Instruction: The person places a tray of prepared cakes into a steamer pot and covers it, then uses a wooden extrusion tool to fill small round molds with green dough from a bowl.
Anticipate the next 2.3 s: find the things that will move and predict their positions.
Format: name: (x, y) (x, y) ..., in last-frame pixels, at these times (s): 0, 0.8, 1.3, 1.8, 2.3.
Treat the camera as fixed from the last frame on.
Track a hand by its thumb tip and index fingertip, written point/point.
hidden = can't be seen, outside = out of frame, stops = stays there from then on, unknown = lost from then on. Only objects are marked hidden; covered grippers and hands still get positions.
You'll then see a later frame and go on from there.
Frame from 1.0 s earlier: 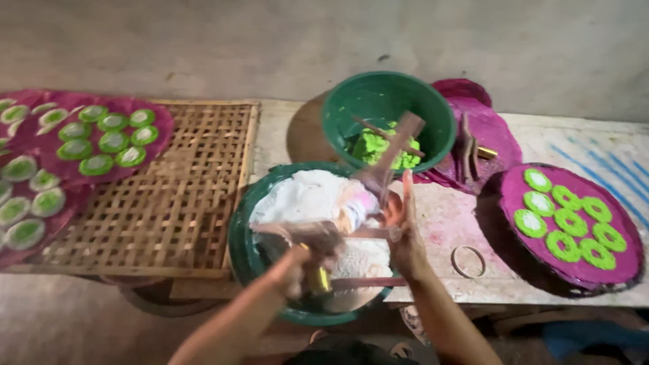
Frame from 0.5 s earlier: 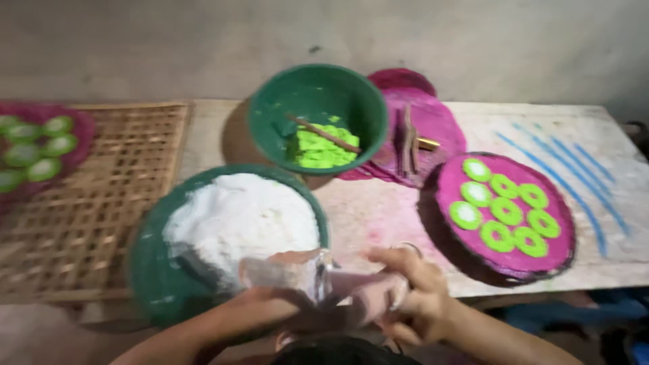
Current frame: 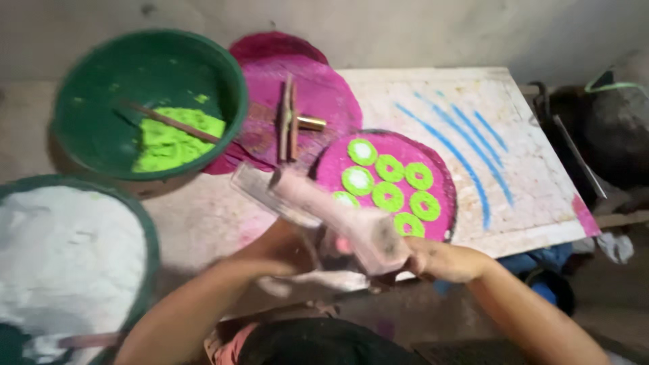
wooden dough press with brass cylinder: (340, 231) (403, 194) (400, 184) (436, 194) (435, 179)
left hand: (301, 294)/(338, 252) (354, 142)/(365, 143) (356, 132)/(370, 136) (385, 141)/(397, 145) (389, 123)/(402, 129)
right hand: (416, 268)/(372, 251) (441, 216)/(435, 248) (438, 211)/(424, 232) (473, 219)/(468, 241) (467, 201)/(454, 225)

